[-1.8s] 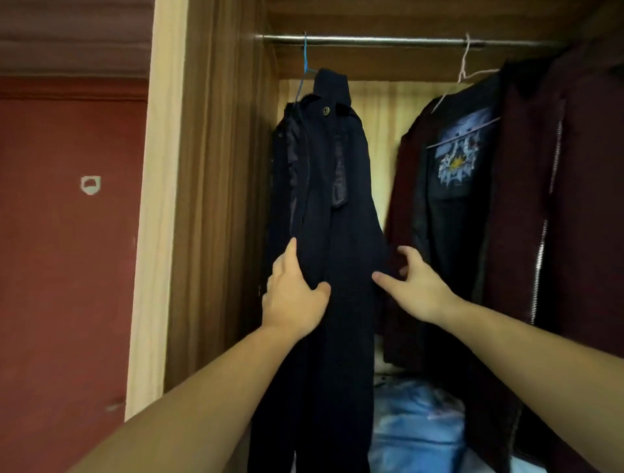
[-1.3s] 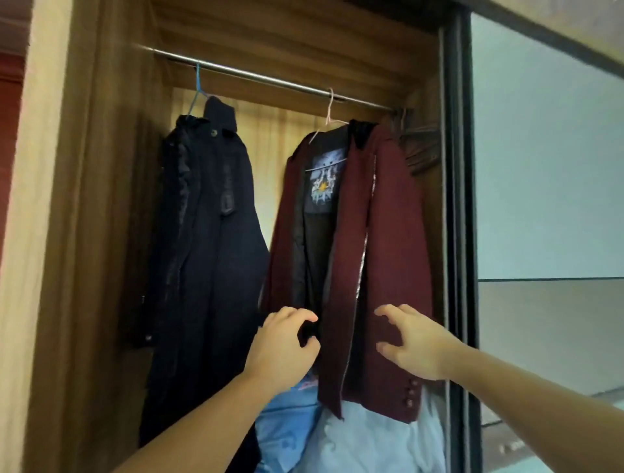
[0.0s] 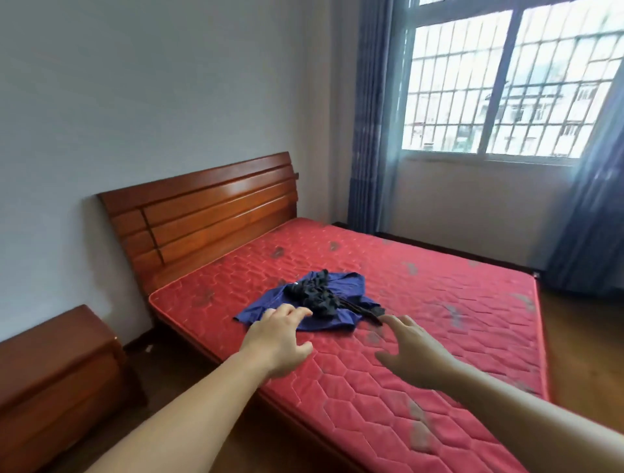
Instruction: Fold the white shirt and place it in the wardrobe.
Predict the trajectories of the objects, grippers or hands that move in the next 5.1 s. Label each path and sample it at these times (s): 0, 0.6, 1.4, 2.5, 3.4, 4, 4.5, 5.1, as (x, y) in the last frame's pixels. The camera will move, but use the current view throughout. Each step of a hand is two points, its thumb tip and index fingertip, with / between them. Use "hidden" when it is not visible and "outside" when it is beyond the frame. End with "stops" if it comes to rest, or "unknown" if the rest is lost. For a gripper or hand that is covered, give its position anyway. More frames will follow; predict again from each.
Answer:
white button-up shirt: hidden outside outside outside outside outside outside (573, 259)
left hand: (315, 340)/(313, 306) outside outside outside outside outside outside (548, 222)/(559, 229)
right hand: (376, 352)/(377, 315) outside outside outside outside outside outside (607, 211)/(605, 221)

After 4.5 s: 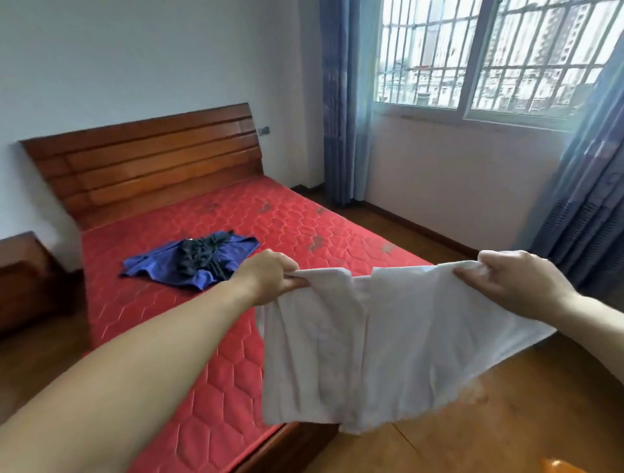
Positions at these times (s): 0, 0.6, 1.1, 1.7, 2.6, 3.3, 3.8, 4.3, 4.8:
white button-up shirt: (380, 336) (327, 255) (289, 221) (313, 216) (310, 189) (296, 230) (313, 224) (301, 227) (299, 192)
left hand: (309, 280)/(282, 287) (249, 205)/(235, 215) (288, 168)/(289, 172) (308, 206)/(297, 197) (278, 176)/(278, 186) (281, 164)/(291, 171) (296, 183)/(300, 183) (266, 183)/(274, 186) (274, 153)/(277, 166)
right hand: (459, 269)/(497, 281) (372, 199)/(377, 212) (299, 209)/(299, 197) (291, 152)/(292, 158) (308, 127)/(309, 133) (297, 185)/(292, 190) (297, 161)/(293, 173) (326, 178)/(326, 182) (305, 145)/(293, 139)

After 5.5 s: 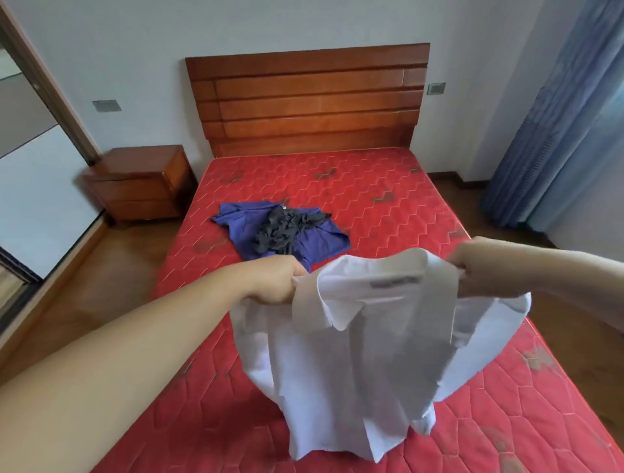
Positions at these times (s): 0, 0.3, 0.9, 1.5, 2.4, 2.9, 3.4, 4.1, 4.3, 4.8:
white button-up shirt: (369, 346) (372, 398) (343, 319) (341, 353) (343, 378) (351, 381) (334, 369) (292, 368) (274, 368) (319, 377)
left hand: (297, 292)/(286, 297) (281, 386)/(272, 379) (303, 261)/(298, 231) (309, 432)/(301, 424) (291, 423)/(291, 435) (253, 405)/(255, 414) (225, 388)/(219, 398) (191, 363)/(191, 361) (228, 361)/(227, 355) (269, 392)/(270, 391)
right hand: (447, 292)/(467, 293) (460, 393)/(468, 374) (379, 251)/(390, 228) (390, 430)/(396, 417) (414, 442)/(423, 455) (449, 470)/(468, 450) (268, 463)/(283, 438) (244, 427)/(251, 436) (243, 382)/(241, 393) (306, 404)/(302, 403)

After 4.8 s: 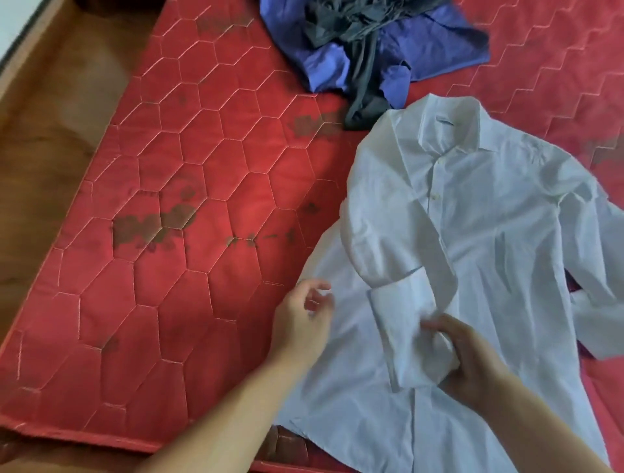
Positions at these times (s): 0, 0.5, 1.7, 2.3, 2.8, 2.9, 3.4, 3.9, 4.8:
white button-up shirt: (453, 288) (447, 297) (443, 280) (431, 253) (433, 225) (422, 246) (423, 231) (419, 227) (411, 252)
left hand: (335, 292)/(336, 289) (347, 310)/(353, 316) (344, 228)/(340, 223) (310, 187)/(300, 172) (316, 163)/(313, 166) (315, 161)/(313, 165) (312, 161)/(310, 166) (295, 153)/(301, 168) (291, 158)/(275, 148)
right hand: (413, 329)/(401, 324) (407, 357)/(429, 323) (407, 416)/(435, 434) (382, 288)/(392, 302) (380, 231)/(396, 252) (373, 166)/(380, 175) (365, 91)/(362, 103) (343, 91)/(340, 105) (346, 302)/(349, 269)

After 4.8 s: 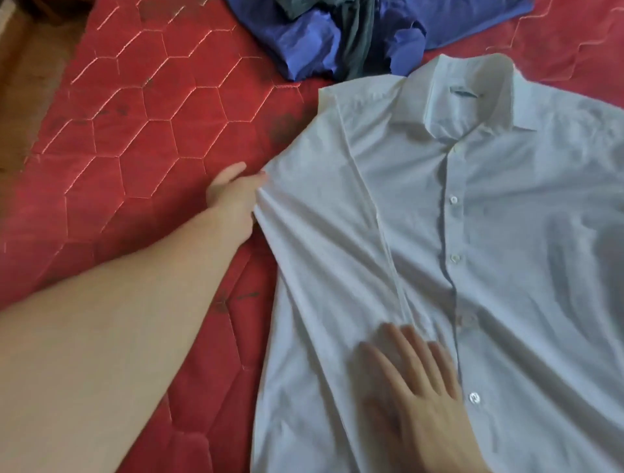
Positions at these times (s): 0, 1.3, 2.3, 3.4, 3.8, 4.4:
white button-up shirt: (458, 302) (482, 356) (499, 415) (598, 431) (599, 429) (484, 382)
left hand: (271, 178)/(249, 165) outside outside outside outside outside
right hand: (370, 396)/(369, 340) outside outside outside outside outside/(609, 356)

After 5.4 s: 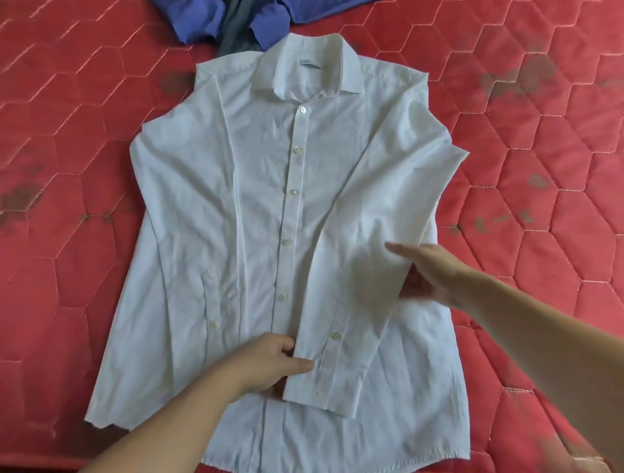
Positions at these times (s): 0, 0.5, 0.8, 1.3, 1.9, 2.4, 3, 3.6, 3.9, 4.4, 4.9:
white button-up shirt: (291, 249) (289, 245) (286, 242) (279, 243) (276, 246) (292, 241) (301, 246) (305, 248) (303, 249) (280, 229) (280, 229)
left hand: (314, 364)/(311, 364) (339, 403)/(329, 406) (350, 408)/(338, 408) (370, 345)/(359, 339) (396, 186)/(380, 154) (404, 90)/(389, 100) (411, 53)/(385, 88) (395, 72)/(391, 71) (394, 66)/(393, 81) (405, 153)/(411, 138) (388, 317)/(391, 279)
right hand: (382, 252)/(382, 263) (381, 369)/(387, 383) (391, 410)/(408, 429) (405, 395)/(418, 423) (426, 203)/(430, 174) (443, 153)/(452, 175) (471, 165)/(464, 158) (404, 142)/(416, 122) (400, 109)/(416, 87) (404, 113)/(421, 86) (430, 312)/(456, 278)

